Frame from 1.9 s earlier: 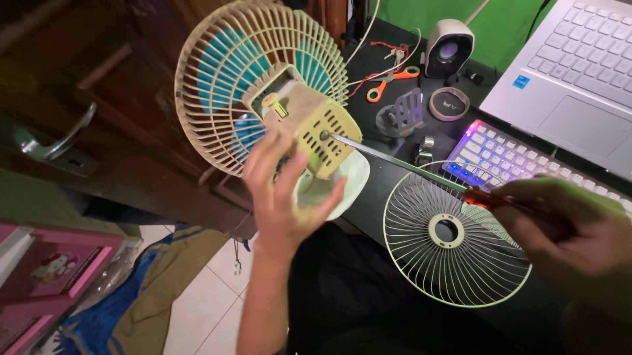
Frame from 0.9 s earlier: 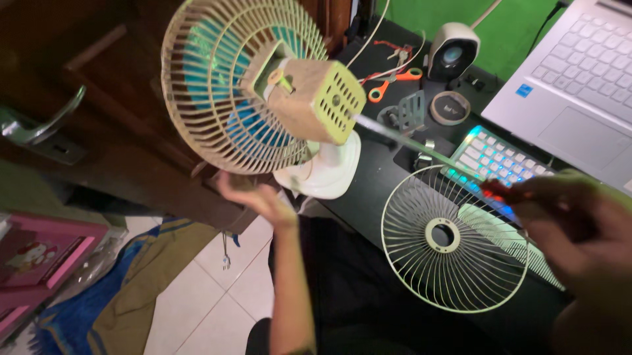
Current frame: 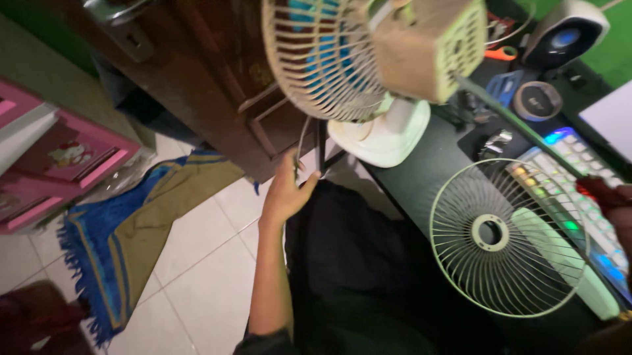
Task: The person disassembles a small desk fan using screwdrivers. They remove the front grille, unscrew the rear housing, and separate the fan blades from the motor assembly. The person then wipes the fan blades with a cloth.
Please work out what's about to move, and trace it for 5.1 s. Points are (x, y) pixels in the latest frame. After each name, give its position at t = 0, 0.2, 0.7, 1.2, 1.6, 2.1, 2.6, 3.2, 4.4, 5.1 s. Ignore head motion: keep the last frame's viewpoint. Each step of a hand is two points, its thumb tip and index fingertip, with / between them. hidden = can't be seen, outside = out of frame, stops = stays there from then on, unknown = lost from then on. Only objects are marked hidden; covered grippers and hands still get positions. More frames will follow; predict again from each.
desk fan with blue blades: (380, 54) (380, 54) (376, 30) (427, 27) (439, 25) (442, 26) (438, 24) (440, 23) (442, 9) (443, 10)
red-handled screwdriver: (585, 183) (574, 181) (598, 175) (631, 203) outside outside outside (596, 218) (540, 94) (539, 98)
left hand: (316, 173)/(298, 149) (322, 161)/(271, 121) (334, 73)/(298, 48) (369, 74)/(295, 26) (480, 134)/(471, 47) (462, 120)/(473, 40) (462, 122)/(474, 40) (467, 121)/(474, 38) stops
right hand: (586, 190)/(592, 184) (601, 207)/(608, 198) (631, 208)/outside outside outside outside outside outside (501, 78)/(510, 68) (503, 79)/(515, 67)

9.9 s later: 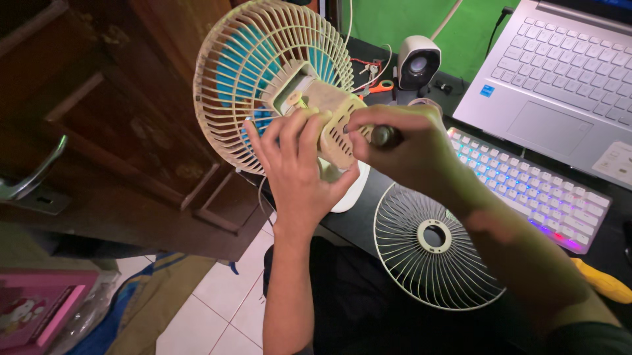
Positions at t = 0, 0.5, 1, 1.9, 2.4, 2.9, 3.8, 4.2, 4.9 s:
red-handled screwdriver: (382, 136) (466, 151) (486, 187) (486, 199) (484, 202) (484, 197) (473, 201) (471, 200) (465, 190)
left hand: (356, 162)/(322, 117) (353, 163)/(331, 122) (349, 166)/(329, 135) (346, 168)/(340, 135) (347, 168)/(336, 134) (348, 168)/(337, 135) (348, 167)/(337, 133) (347, 168)/(339, 134) (343, 166)/(333, 132)
right hand: (353, 135)/(354, 129) (424, 140)/(416, 134) (572, 200)/(550, 198) (542, 221)/(538, 205) (536, 218)/(537, 209) (554, 217)/(547, 212) (518, 250)/(544, 207) (510, 240)/(541, 199) (514, 223)/(547, 191)

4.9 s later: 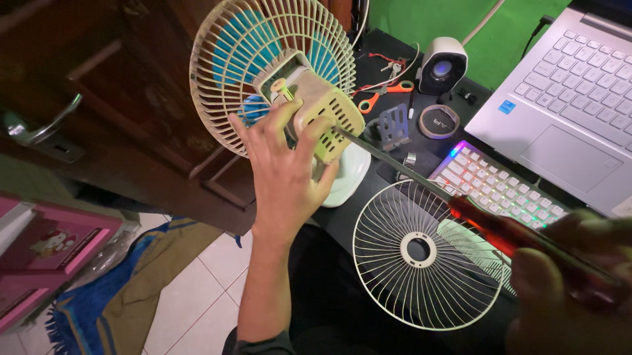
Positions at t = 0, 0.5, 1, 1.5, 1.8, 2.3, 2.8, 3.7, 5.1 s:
desk fan with blue blades: (289, 96) (290, 95) (289, 95) (290, 97) (293, 96) (287, 83) (307, 99) stops
red-handled screwdriver: (460, 207) (460, 204) (513, 214) (505, 202) (516, 202) (528, 194) (521, 229) (495, 237) (443, 268)
yellow-handled screwdriver: (612, 343) (612, 343) (612, 343) (612, 343) (612, 343) hidden hidden (571, 296) (457, 218)
left hand: (336, 160)/(325, 123) (336, 158)/(327, 118) (337, 157)/(326, 122) (338, 159)/(326, 123) (346, 158)/(332, 126) (344, 148)/(330, 110) (357, 167)/(346, 138) (462, 251)/(477, 234) (409, 217)/(403, 209)
right hand: (506, 253)/(554, 224) (496, 255)/(534, 233) (503, 248)/(556, 229) (558, 260)/(606, 239) (576, 240)/(612, 213) (526, 214)/(550, 189) (551, 239)/(553, 225) (549, 287)/(570, 265) (462, 243)/(457, 209)

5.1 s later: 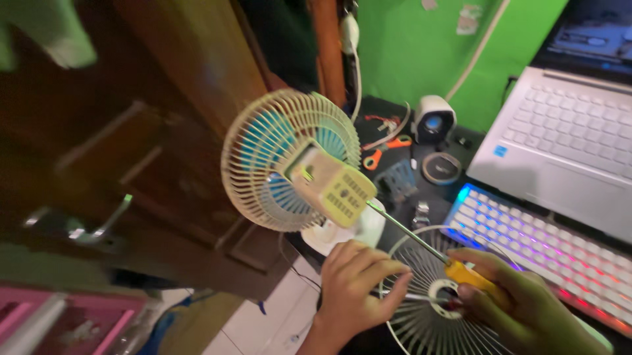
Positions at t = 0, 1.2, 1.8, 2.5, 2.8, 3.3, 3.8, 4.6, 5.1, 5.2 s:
yellow-handled screwdriver: (457, 271) (440, 277) (422, 289) (397, 274) (418, 288) (436, 282) (432, 263) (435, 266) (390, 239) (381, 236)
left hand: (408, 276)/(401, 269) (364, 223)/(336, 184) (361, 221)/(341, 194) (363, 222)/(340, 196) (362, 221)/(336, 195) (363, 220)/(337, 196) (366, 220)/(343, 202) (371, 226)/(346, 203) (375, 232)/(319, 207) (371, 235)/(306, 210)
right hand: (466, 295)/(455, 262) (443, 299)/(439, 261) (420, 304)/(418, 268) (391, 284)/(393, 253) (411, 295)/(404, 254) (437, 288)/(417, 242) (425, 274)/(415, 240) (426, 278)/(420, 242) (343, 253)/(370, 188) (336, 251)/(361, 181)

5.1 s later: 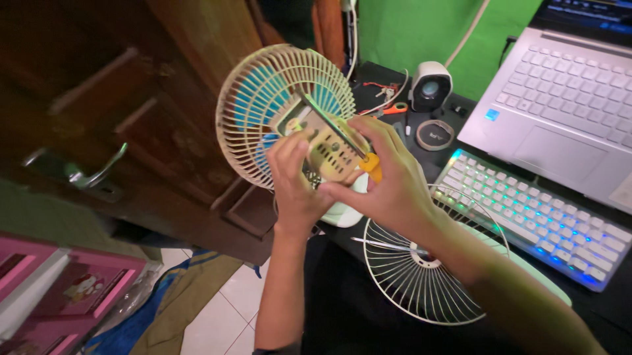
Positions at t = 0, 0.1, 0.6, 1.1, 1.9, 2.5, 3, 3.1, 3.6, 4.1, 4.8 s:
desk fan with blue blades: (301, 133) (302, 133) (312, 137) (299, 133) (299, 133) (299, 133) (299, 133) (299, 133) (293, 133) (287, 136) (313, 135)
yellow-handled screwdriver: (369, 163) (361, 161) (358, 170) (427, 217) (562, 295) (541, 314) (542, 302) stops
cream fan oscillation knob: (294, 125) (294, 125) (294, 125) (294, 125) (294, 125) (294, 125) (294, 125) (294, 125) (300, 120) (290, 122) (263, 52)
left hand: (360, 173)/(305, 140) (356, 176)/(292, 142) (335, 186)/(289, 127) (344, 186)/(281, 138) (507, 312)/(515, 289) (528, 315)/(542, 285) (374, 210)/(335, 179) (349, 183)/(297, 146) (367, 172)/(286, 126) (359, 159)/(285, 129) (359, 160)/(302, 130)
right hand: (327, 188)/(356, 123) (320, 186)/(347, 117) (327, 186)/(351, 117) (414, 230)/(414, 210) (536, 299)/(541, 279) (522, 314)/(536, 302) (451, 228)/(464, 201) (385, 199)/(395, 180) (300, 131)/(315, 116) (289, 133)/(311, 124) (264, 62)/(307, 72)

